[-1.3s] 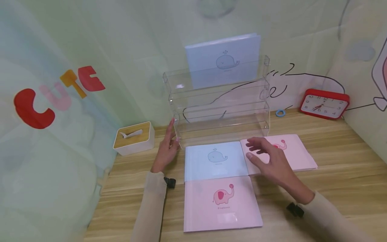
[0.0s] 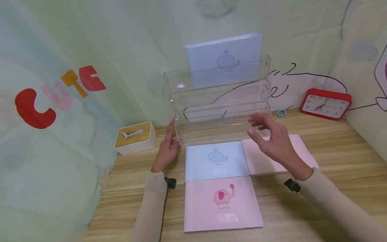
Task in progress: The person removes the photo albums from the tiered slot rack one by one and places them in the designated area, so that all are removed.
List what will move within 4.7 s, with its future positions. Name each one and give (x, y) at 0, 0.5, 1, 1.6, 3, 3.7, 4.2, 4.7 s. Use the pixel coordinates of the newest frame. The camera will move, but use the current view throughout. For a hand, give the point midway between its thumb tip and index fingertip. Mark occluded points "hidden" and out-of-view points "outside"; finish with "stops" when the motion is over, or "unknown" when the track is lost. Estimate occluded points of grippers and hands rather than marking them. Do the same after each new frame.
right hand: (242, 123) (244, 115) (244, 110) (245, 101) (242, 81) (241, 68) (248, 57) (249, 47)

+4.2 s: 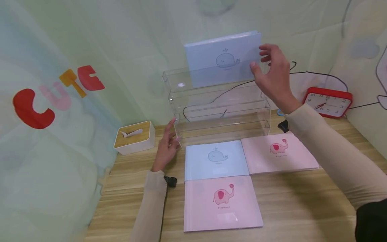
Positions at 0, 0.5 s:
right hand: (247, 56) (248, 46)

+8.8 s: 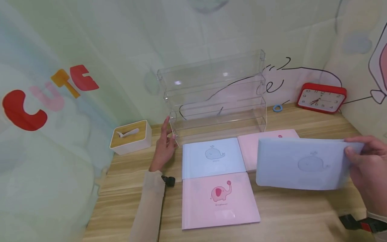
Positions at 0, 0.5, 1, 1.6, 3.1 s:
blue whale photo album: (306, 163) (306, 184) (302, 190) (295, 188) (293, 191)
right hand: (331, 141) (323, 150) (310, 155) (304, 158) (309, 151)

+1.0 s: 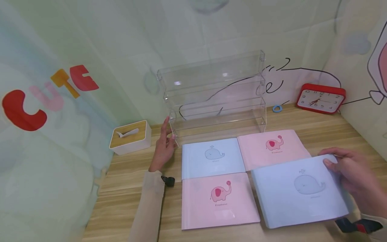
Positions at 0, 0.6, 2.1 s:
blue whale photo album: (302, 190) (295, 188) (293, 191)

